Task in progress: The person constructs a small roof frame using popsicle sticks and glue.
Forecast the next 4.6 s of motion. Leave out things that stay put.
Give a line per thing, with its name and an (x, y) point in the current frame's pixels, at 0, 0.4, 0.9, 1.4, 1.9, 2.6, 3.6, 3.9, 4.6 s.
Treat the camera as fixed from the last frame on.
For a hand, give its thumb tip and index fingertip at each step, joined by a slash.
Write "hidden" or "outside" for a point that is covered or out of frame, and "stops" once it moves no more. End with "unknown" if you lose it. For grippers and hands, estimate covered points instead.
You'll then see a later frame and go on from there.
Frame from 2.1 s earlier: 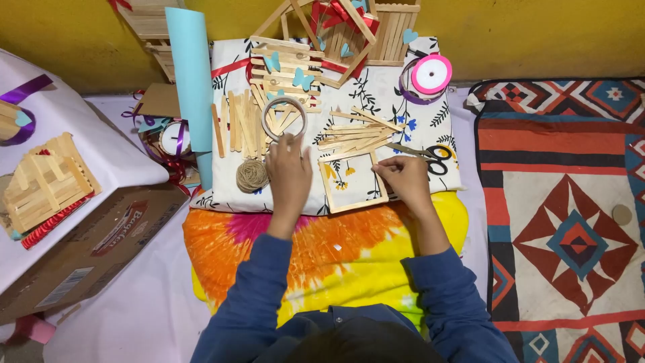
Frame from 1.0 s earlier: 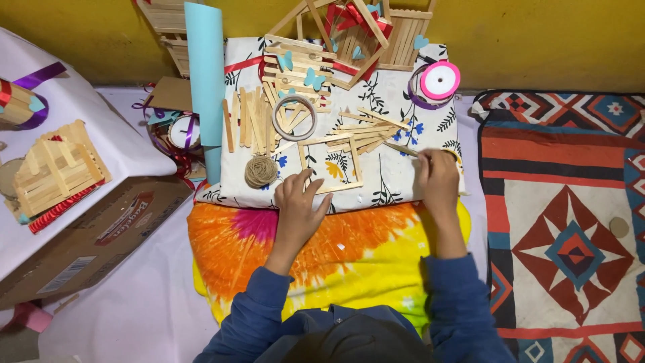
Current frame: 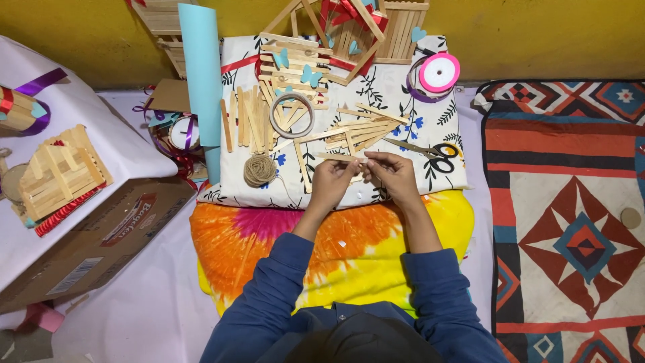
wooden popsicle stick: (341, 157) (342, 161) (344, 161) (346, 161) (340, 160) (340, 160) (339, 161) (338, 158) (356, 181)
right hand: (367, 165)/(365, 155) (362, 170)/(363, 162) (365, 170)/(365, 163) (366, 172)/(367, 166) (366, 168)/(369, 163) (364, 164)/(368, 164) (365, 163)/(366, 165) (381, 162)/(381, 164) (375, 160)/(371, 160)

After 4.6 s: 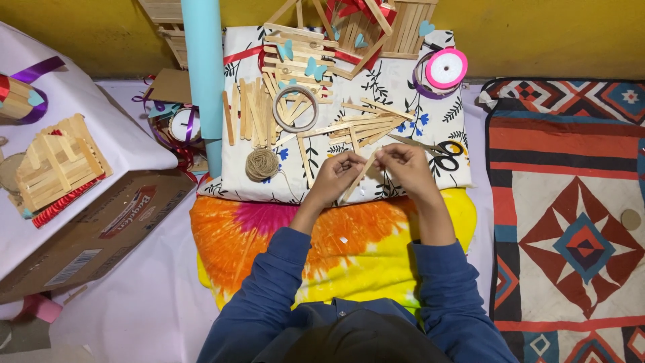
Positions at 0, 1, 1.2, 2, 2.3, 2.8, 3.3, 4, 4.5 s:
wooden popsicle stick: (359, 176) (351, 182) (352, 182) (351, 183) (351, 183) (351, 183) (350, 175) (368, 173) (376, 107)
left hand: (361, 167)/(366, 162) (362, 173)/(361, 173) (361, 173)/(360, 173) (361, 173)/(360, 174) (362, 171)/(360, 172) (362, 171)/(359, 172) (363, 167)/(359, 168) (364, 168)/(369, 163) (331, 190)/(340, 182)
right hand: (379, 155)/(375, 155) (371, 168)/(372, 163) (372, 169)/(372, 163) (371, 167)/(371, 163) (373, 161)/(373, 158) (368, 162)/(369, 164) (406, 161)/(398, 158) (365, 186)/(364, 184) (370, 117)/(368, 120)

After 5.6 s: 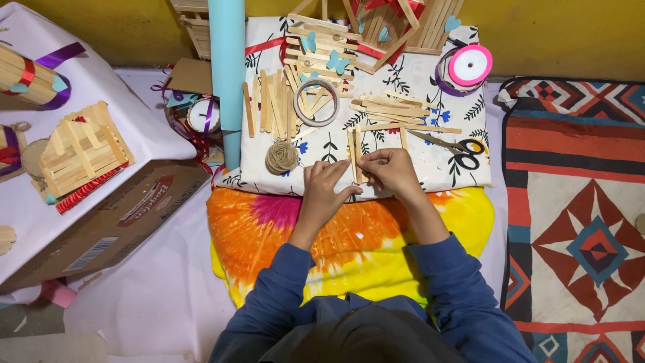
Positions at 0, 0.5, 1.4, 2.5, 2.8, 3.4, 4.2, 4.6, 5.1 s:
wooden popsicle stick: (433, 128) (433, 128) (433, 128) (433, 128) (433, 128) (433, 128) (430, 116) (429, 137) (371, 188)
left hand: (363, 189)/(351, 161) (362, 187)/(354, 161) (362, 186)/(353, 162) (362, 190)/(348, 143) (362, 188)/(348, 143) (359, 190)/(349, 145) (358, 184)/(349, 160) (350, 164)/(344, 152) (367, 160)/(373, 164)
right hand: (362, 165)/(363, 162) (361, 166)/(362, 164) (361, 165)/(362, 163) (356, 145)/(355, 136) (354, 143)/(351, 128) (352, 166)/(354, 134) (443, 128)/(444, 126) (433, 144)/(431, 141) (384, 177)/(383, 170)

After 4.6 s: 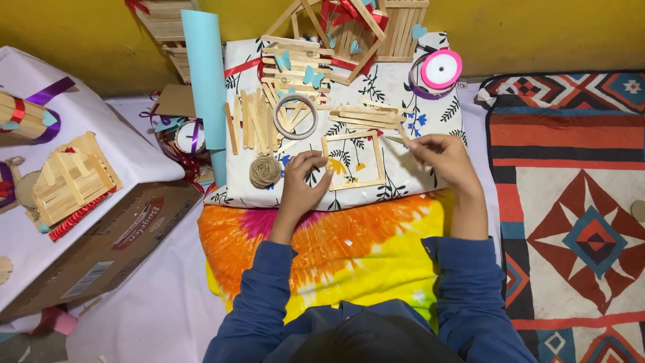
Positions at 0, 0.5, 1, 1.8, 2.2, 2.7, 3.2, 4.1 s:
wooden popsicle stick: (407, 141) (353, 195) (362, 191) (364, 192) (360, 190) (364, 189) stops
left hand: (333, 173)/(327, 162) (348, 169)/(355, 172) (362, 195)/(363, 190) (361, 196)/(364, 193) (358, 193)/(362, 188) (365, 193)/(365, 194) (364, 197)/(368, 197) (369, 195)/(370, 199)
right hand: (413, 148)/(410, 145) (366, 183)/(366, 177) (368, 177)/(366, 179) (369, 188)/(370, 178) (349, 201)/(354, 168) (377, 184)/(375, 177) (374, 191)/(375, 185) (373, 189)/(375, 190)

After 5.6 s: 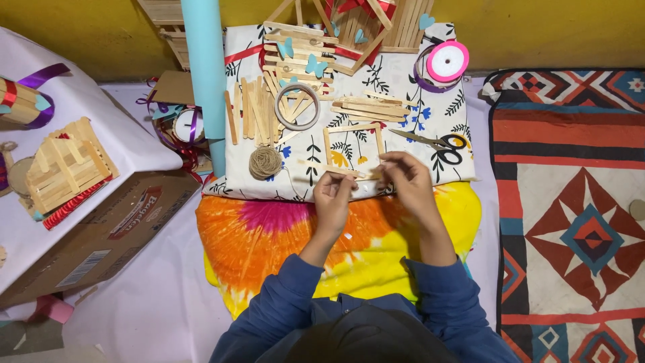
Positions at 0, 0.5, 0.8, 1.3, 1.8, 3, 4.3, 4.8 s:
wooden popsicle stick: (344, 172) (327, 179) (332, 189) (335, 189) (338, 192) (333, 178) (399, 173) (380, 148)
left hand: (352, 175)/(349, 178) (354, 183)/(350, 185) (361, 189)/(360, 192) (362, 190)/(360, 193) (364, 191)/(363, 192) (356, 186)/(356, 183) (391, 195)/(396, 195) (381, 175)/(374, 157)
right hand: (384, 168)/(378, 159) (393, 166)/(392, 161) (366, 187)/(367, 181) (370, 188)/(372, 185) (369, 188)/(372, 185) (409, 164)/(412, 166) (399, 177)/(397, 183) (388, 152)/(387, 151)

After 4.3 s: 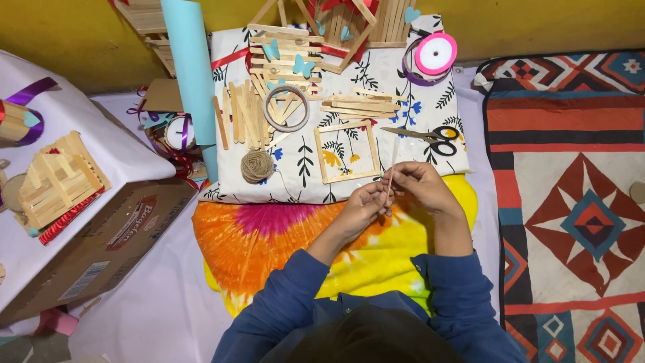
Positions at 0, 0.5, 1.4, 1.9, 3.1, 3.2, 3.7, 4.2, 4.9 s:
square popsicle stick frame: (348, 151) (347, 153) (348, 153) (348, 153) (346, 153) (346, 153) (345, 153) (330, 158) (319, 157)
wooden popsicle stick: (321, 155) (320, 155) (321, 156) (321, 155) (319, 156) (320, 157) (317, 156) (305, 153) (292, 149)
wooden popsicle stick: (392, 169) (373, 146) (374, 149) (375, 149) (373, 150) (374, 150) (372, 149) (356, 161) (343, 165)
wooden popsicle stick: hidden hidden hidden hidden hidden hidden (369, 107) (380, 92) (369, 140)
left hand: (386, 192)/(391, 191) (374, 172)/(366, 154) (380, 178)/(372, 152) (381, 179)/(371, 153) (377, 178)/(368, 150) (378, 178)/(367, 151) (323, 159)/(323, 150) (306, 161)/(309, 148) (293, 158)/(300, 148)
right hand: (393, 174)/(390, 180) (381, 149)/(381, 147) (378, 157)/(380, 153) (379, 155)/(380, 151) (371, 151)/(369, 130) (371, 149)/(371, 130) (391, 127)/(388, 111) (400, 105)/(400, 102) (380, 161)/(381, 155)

